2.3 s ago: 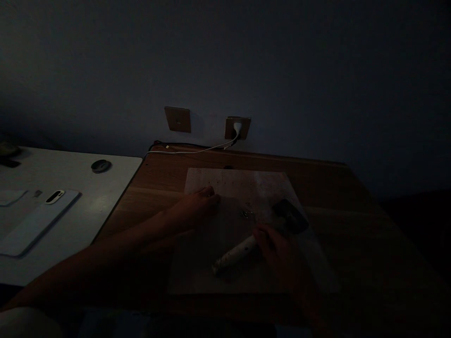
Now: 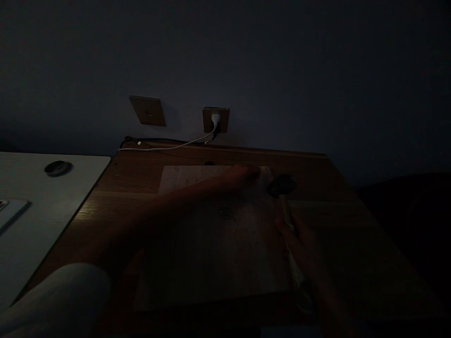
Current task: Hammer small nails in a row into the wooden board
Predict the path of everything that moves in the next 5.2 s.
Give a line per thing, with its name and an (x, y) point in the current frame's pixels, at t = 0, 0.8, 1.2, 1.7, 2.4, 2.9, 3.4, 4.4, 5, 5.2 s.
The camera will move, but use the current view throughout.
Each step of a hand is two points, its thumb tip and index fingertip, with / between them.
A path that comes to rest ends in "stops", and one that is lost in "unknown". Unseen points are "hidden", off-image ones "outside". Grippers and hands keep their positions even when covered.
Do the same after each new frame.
hammer with black head and white handle: (290, 228) (280, 212) (278, 212) (282, 223) (283, 224) (283, 224) (275, 215) (269, 212) stops
left hand: (251, 180)/(255, 180) (250, 181)/(260, 171) (251, 181)/(259, 171) (226, 210)/(226, 203) (237, 181)/(239, 183) (241, 177)/(242, 182) (238, 180)/(246, 182) (240, 180)/(248, 170) (239, 181)/(247, 168) (230, 192)/(235, 188)
right hand: (276, 216)/(277, 218) (267, 201)/(269, 201) (265, 204)/(265, 202) (269, 211)/(271, 212) (273, 214)/(272, 209) (272, 215)/(270, 211) (260, 205)/(262, 207) (253, 202)/(257, 203) stops

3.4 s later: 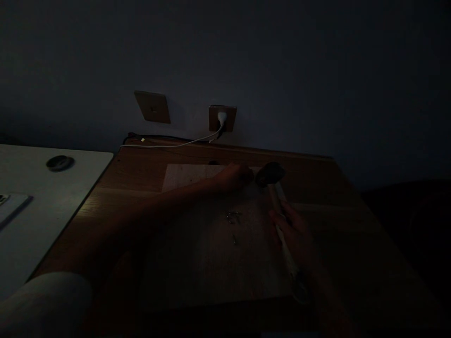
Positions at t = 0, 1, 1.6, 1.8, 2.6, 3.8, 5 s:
hammer with black head and white handle: (280, 219) (273, 215) (272, 216) (272, 218) (276, 220) (261, 215) (266, 220)
left hand: (243, 181)/(251, 183) (245, 181)/(253, 171) (243, 183)/(252, 169) (235, 194)/(240, 190) (237, 187)/(240, 190) (236, 182)/(242, 169) (228, 230)/(223, 232)
right hand: (267, 209)/(268, 210) (260, 205)/(263, 206) (258, 207)/(262, 210) (259, 207)/(262, 209) (263, 210)/(267, 215) (247, 208)/(248, 205) (251, 212)/(257, 213)

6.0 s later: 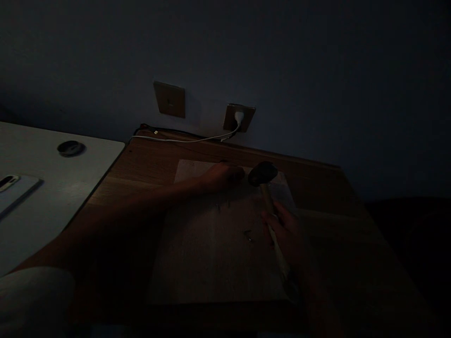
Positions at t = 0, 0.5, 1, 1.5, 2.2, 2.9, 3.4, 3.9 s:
hammer with black head and white handle: (273, 219) (266, 213) (261, 216) (265, 218) (262, 215) (262, 217) (259, 216) (255, 213)
left hand: (234, 181)/(240, 180) (233, 181)/(244, 168) (223, 198)/(227, 199) (222, 198)/(225, 200) (222, 180)/(224, 182) (224, 179)/(224, 184) (225, 182)/(231, 178) (227, 180)/(233, 170)
right hand: (261, 209)/(261, 210) (253, 206)/(252, 206) (249, 207)/(250, 208) (251, 208)/(253, 210) (253, 201)/(254, 213) (253, 201)/(255, 216) (248, 201)/(251, 214) (245, 198)/(246, 209)

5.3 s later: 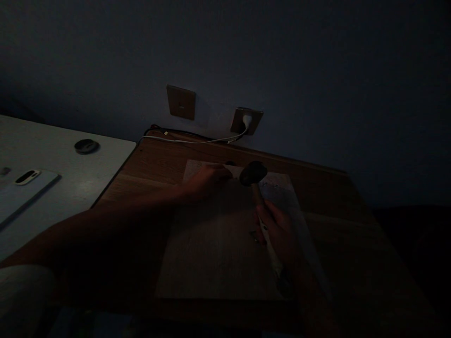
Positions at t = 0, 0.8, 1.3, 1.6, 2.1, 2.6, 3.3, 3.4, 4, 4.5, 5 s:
hammer with black head and white handle: (264, 218) (260, 217) (252, 213) (252, 214) (249, 214) (287, 220) (282, 224) (282, 224) (281, 224) (278, 222) (273, 223)
left hand: (224, 181)/(230, 182) (223, 179)/(228, 179) (224, 179)/(233, 168) (223, 178)/(233, 169) (223, 178)/(232, 167) (248, 234)/(254, 236) (234, 203)/(243, 203) (229, 194)/(238, 194) (214, 178)/(220, 181) (215, 179)/(217, 183) (217, 177)/(224, 177)
right hand: (254, 203)/(256, 216) (250, 203)/(251, 212) (243, 201)/(245, 213) (243, 201)/(244, 211) (240, 201)/(241, 210) (278, 204)/(278, 217) (274, 207)/(273, 222) (274, 207)/(273, 221) (273, 208)/(272, 221) (270, 208)/(270, 221) (265, 206)/(264, 220)

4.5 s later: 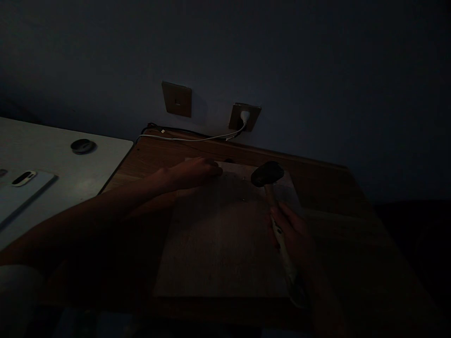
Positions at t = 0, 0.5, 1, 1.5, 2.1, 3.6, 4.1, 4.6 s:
hammer with black head and white handle: (277, 220) (272, 220) (248, 214) (238, 209) (265, 210) (247, 215) (233, 211) (226, 209)
left hand: (213, 176)/(215, 181) (215, 175)/(223, 175) (214, 176)/(223, 168) (216, 175)/(223, 161) (225, 184)/(230, 165) (204, 175)/(208, 174) (204, 176)/(211, 168) (205, 177)/(210, 165)
right hand: (268, 205)/(269, 218) (263, 203)/(263, 217) (238, 200)/(239, 211) (228, 196)/(230, 206) (256, 197)/(256, 209) (237, 199)/(240, 211) (222, 197)/(225, 207) (216, 196)/(217, 205)

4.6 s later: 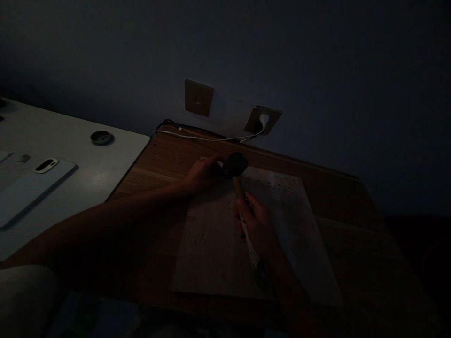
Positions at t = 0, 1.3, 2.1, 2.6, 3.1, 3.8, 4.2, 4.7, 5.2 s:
hammer with black head and white handle: (245, 211) (263, 237) (273, 226) (273, 226) (273, 226) (273, 226) (273, 226) (273, 226) (270, 221)
light wooden board: (250, 227) (250, 227) (280, 233) (362, 241) (347, 236) (256, 224) (257, 223) (258, 219) (259, 217)
left hand: (219, 177)/(226, 165) (216, 178)/(223, 167) (225, 217)/(229, 200) (302, 241)/(303, 225) (307, 258)/(311, 243) (196, 233)/(211, 228) (192, 233)/(207, 226) (190, 229)/(208, 220) (219, 255)/(228, 244)
right hand: (236, 197)/(235, 206) (253, 223)/(248, 226) (316, 265)/(311, 251) unknown

